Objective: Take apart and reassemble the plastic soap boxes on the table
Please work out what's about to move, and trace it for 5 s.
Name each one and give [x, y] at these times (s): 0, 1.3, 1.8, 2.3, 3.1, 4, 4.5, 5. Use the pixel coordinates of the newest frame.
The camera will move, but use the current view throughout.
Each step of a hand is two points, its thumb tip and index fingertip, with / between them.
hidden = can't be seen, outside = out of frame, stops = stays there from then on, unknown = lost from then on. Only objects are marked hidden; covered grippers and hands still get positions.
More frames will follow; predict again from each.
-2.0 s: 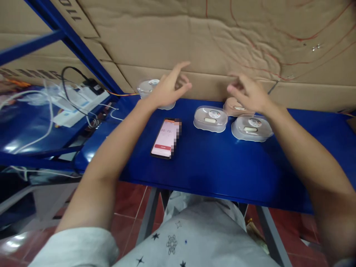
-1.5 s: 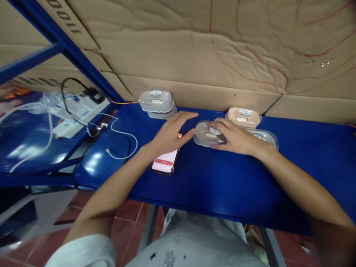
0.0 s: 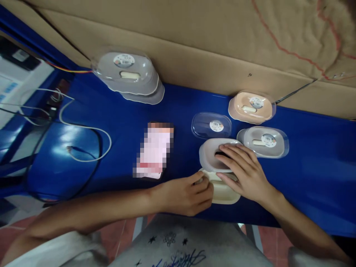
clear soap box lid with sticker: [211, 125] [211, 125] [211, 125] [211, 125] [211, 125] [209, 165] stops
gray slotted soap box shell: [220, 154] [214, 135] [211, 136] [219, 141] [203, 166] stops
cream soap box tray: [221, 189] [219, 185] [206, 176] [207, 172] [207, 167] stops
left hand: [207, 203]/[211, 197] [191, 172]/[199, 153] [192, 158]/[207, 160] [191, 154]/[209, 158] [197, 157]/[208, 158] [185, 144]/[209, 153] [188, 147]/[208, 152] [190, 148]/[208, 154]
right hand: [219, 173]/[212, 157] [222, 202]/[219, 205] [226, 165]/[220, 153] [233, 162]/[230, 152] [221, 140]/[212, 122] [219, 185]/[208, 164] [216, 189]/[208, 165] [215, 188]/[209, 165]

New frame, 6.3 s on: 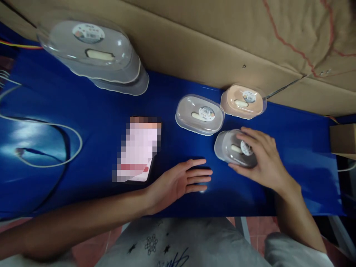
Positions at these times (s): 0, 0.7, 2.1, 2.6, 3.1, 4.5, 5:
clear soap box lid with sticker: [240, 148] [233, 135] [240, 129] stops
gray slotted soap box shell: [235, 150] [207, 173] [232, 176] [229, 151] [232, 155] [221, 174] [205, 182]
cream soap box tray: hidden [207, 177] [214, 202] [212, 184] [209, 187] [192, 186] [204, 180]
left hand: [194, 157]/[208, 161] [192, 156]/[208, 163] [210, 210]/[210, 168] [197, 197]/[202, 165] [182, 170]/[187, 143] [183, 151]/[213, 171] [191, 160]/[210, 164]
right hand: [231, 162]/[236, 136] [227, 152]/[232, 126] [242, 202]/[224, 174] [226, 173]/[224, 159] [210, 209]/[205, 200] [240, 200]/[228, 197] [215, 212]/[204, 208]

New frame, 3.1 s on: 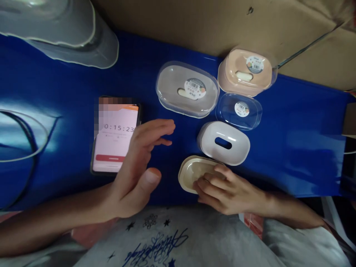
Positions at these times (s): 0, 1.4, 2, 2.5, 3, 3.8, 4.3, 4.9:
clear soap box lid with sticker: [239, 111] [239, 111] [239, 111] [236, 111] [223, 128] [196, 166] [199, 164] [203, 166]
gray slotted soap box shell: [224, 143] [209, 168] [189, 177] [179, 162] [185, 152] [188, 158] [189, 161] [196, 155]
cream soap box tray: [201, 176] [179, 177] [191, 172] [181, 160] [187, 150] [194, 158] [188, 160] [198, 159]
left hand: [154, 166]/[168, 129] [167, 139]/[204, 160] [174, 150]/[200, 153] [159, 133]/[190, 140] [165, 137]/[180, 136] [171, 175]/[204, 151] [169, 165]/[189, 144] [183, 174]/[188, 143]
right hand: [201, 198]/[196, 189] [233, 191]/[219, 189] [205, 203]/[193, 199] [241, 132]/[243, 107] unknown

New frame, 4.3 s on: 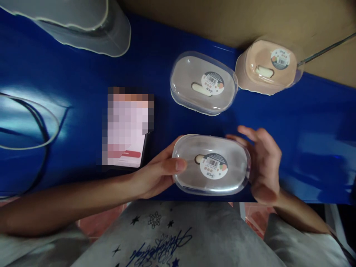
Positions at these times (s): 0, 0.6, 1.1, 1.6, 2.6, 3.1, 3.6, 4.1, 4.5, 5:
clear soap box lid with sticker: [211, 164] [218, 165] [217, 166] [216, 158] [214, 163] [216, 159] [223, 152] [226, 147] [253, 125] [320, 111]
gray slotted soap box shell: [208, 163] [217, 156] [213, 152] [213, 145] [211, 154] [213, 154] [221, 171] [225, 165] [246, 133] [309, 116]
cream soap box tray: [201, 159] [211, 159] [214, 159] [214, 157] [214, 161] [216, 159] [219, 167] [218, 163] [243, 132] hidden
left hand: [184, 164]/[201, 143] [198, 175]/[201, 141] [198, 189]/[202, 133] [199, 186]/[204, 144] [200, 185]/[204, 151] [200, 173]/[205, 149] [183, 139]/[216, 162] [192, 173]/[207, 141] [192, 168]/[203, 144] [193, 172]/[207, 159]
right hand: [252, 193]/[247, 128] [228, 182]/[232, 136] [224, 186]/[243, 137] [229, 187]/[233, 140] [234, 181]/[234, 140] [237, 204]/[251, 143] [238, 180]/[242, 149] [236, 176]/[245, 146] [268, 137]/[270, 131] [287, 145]/[287, 123]

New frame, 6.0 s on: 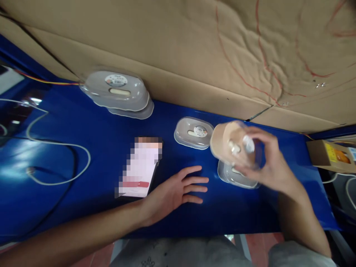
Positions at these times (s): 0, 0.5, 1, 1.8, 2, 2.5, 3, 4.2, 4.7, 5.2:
clear soap box lid with sticker: [242, 145] [223, 162] [222, 154] [224, 146] [224, 146] [224, 144] [224, 137] [224, 137] [224, 137] [222, 142]
peach slotted soap box shell: [232, 145] [194, 190] [196, 192] [211, 174] [215, 167] [210, 166] [210, 166] [213, 163] [198, 185] [199, 183]
cream soap box tray: hidden [195, 188] [196, 190] [194, 187] [197, 183] [207, 203] [204, 204] [197, 193] [198, 183] [199, 183]
left hand: [186, 169]/[204, 170] [181, 167]/[195, 172] [182, 167]/[196, 175] [188, 179]/[188, 160] [187, 192]/[194, 166] [200, 226]/[208, 201] [195, 219]/[202, 190] [187, 172]/[200, 184] [190, 179]/[203, 175] [185, 171]/[199, 171]
right hand: [233, 167]/[245, 135] [218, 187]/[229, 156] [224, 172]/[226, 150] [213, 192]/[209, 169] [215, 184]/[213, 164] [225, 169]/[222, 148] [202, 240]/[199, 218] [218, 185]/[213, 171] [211, 202]/[200, 197] [223, 160]/[225, 142]

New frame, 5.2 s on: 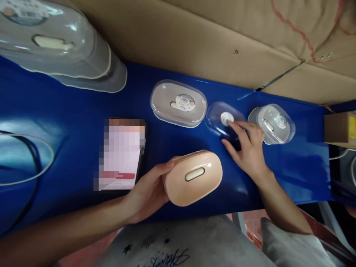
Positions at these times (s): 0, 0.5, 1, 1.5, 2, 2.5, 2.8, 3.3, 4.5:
clear soap box lid with sticker: [179, 102] [179, 102] [179, 102] [179, 102] [179, 102] [179, 102] [179, 102] [183, 112] [207, 123]
gray slotted soap box shell: [177, 106] [177, 106] [177, 106] [177, 106] [177, 106] [177, 106] [177, 106] [181, 116] [197, 167]
clear soap box lid with sticker: [225, 120] [194, 172] [194, 174] [218, 151] [203, 174] [223, 146] [232, 115] [242, 93] [242, 93]
peach slotted soap box shell: [194, 177] [192, 171] [193, 179] [214, 167] [203, 193] [221, 150] [229, 119] [238, 99] [238, 99]
cream soap box tray: [194, 174] [191, 168] [194, 173] [198, 178] [202, 184] [216, 150] [227, 118] hidden hidden
left hand: [175, 161]/[194, 158] [174, 149]/[196, 156] [174, 158]/[194, 162] [177, 174]/[178, 180] [184, 186]/[195, 163] [186, 184]/[196, 165] [187, 187]/[196, 168] [179, 175]/[180, 172] [192, 190]/[192, 159]
right hand: [224, 142]/[229, 121] [213, 190]/[205, 176] [207, 199]/[200, 183] [223, 184]/[236, 149] [218, 190]/[219, 170] [226, 167]/[217, 165] [238, 142]/[227, 126] [191, 138]/[187, 111] [205, 193]/[199, 177]

